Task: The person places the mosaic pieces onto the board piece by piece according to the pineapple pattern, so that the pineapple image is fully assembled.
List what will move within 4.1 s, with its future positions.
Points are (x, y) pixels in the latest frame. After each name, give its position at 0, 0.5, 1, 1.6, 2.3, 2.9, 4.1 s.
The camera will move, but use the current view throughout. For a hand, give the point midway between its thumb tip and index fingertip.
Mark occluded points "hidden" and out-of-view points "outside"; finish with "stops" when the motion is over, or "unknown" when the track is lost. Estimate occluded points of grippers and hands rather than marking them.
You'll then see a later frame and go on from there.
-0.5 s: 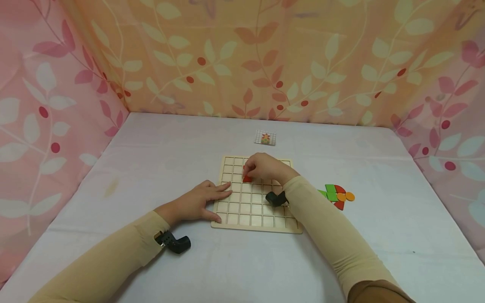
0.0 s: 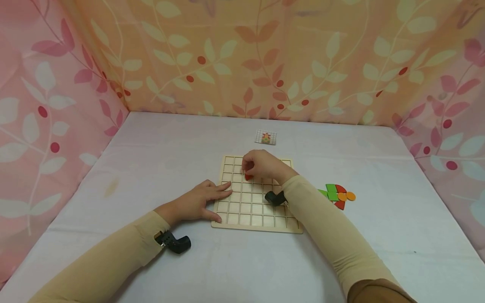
right hand: (244, 173) (245, 174) (245, 175) (246, 173) (244, 172) (246, 173) (261, 167)

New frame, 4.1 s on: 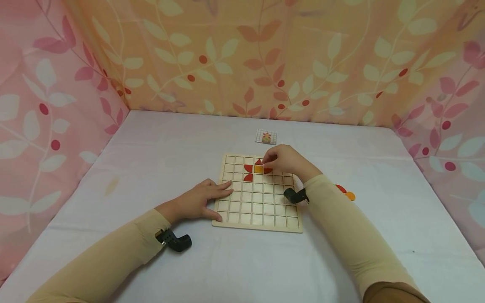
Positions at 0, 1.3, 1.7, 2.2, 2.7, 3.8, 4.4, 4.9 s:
orange round tile: hidden (311, 194) (296, 181) (263, 177) (259, 180) stops
right hand: (262, 166) (311, 195) (294, 179) (264, 175) (257, 179) (256, 181) (279, 169) (322, 179)

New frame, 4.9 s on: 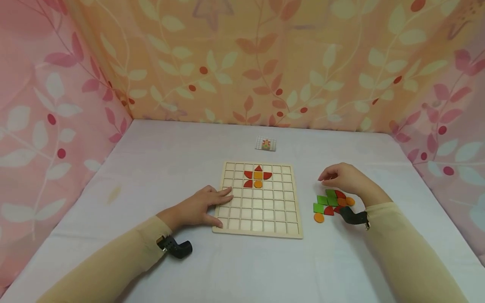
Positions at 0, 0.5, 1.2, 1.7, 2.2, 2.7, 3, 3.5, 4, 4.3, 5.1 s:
red quarter-circle tile: (340, 194) (340, 194) (339, 191) (340, 192) (297, 180) (270, 179) (268, 182) stops
right hand: (321, 184) (337, 201) (339, 194) (340, 196) (298, 182) (270, 178) (268, 180) (266, 183) (268, 185) (270, 182) (317, 181)

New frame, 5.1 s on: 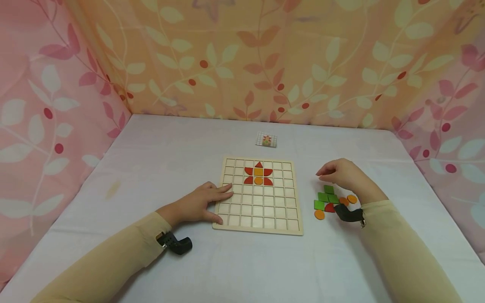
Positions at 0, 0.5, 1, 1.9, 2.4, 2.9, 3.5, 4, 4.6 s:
orange round tile: (343, 201) (343, 201) (343, 200) (356, 201) (351, 200) (312, 183) (263, 183) (249, 187) (248, 189)
right hand: (318, 179) (332, 191) (340, 201) (354, 202) (352, 199) (313, 181) (263, 180) (247, 185) (247, 188)

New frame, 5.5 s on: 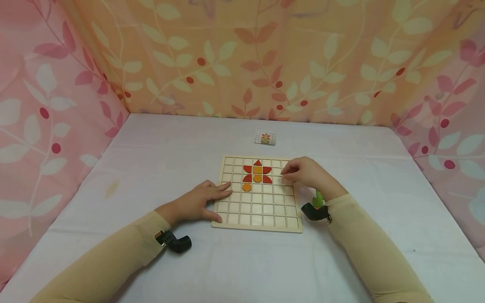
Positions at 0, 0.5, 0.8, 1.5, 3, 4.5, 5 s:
green square tile: (328, 188) (328, 188) (328, 188) (325, 188) (258, 186) stops
right hand: (282, 177) (328, 181) (330, 187) (330, 190) (259, 183) (289, 178) (335, 190)

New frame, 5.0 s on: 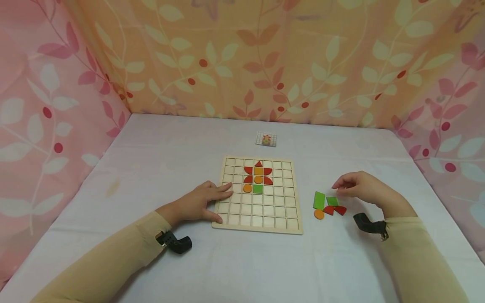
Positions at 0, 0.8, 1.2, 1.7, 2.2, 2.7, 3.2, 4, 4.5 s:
orange round tile: hidden (362, 218) (363, 217) (350, 196) (305, 183) (273, 188) (268, 189) stops
right hand: (335, 192) (363, 220) (364, 219) (347, 200) (303, 185) (272, 186) (267, 188) (276, 185) (315, 185)

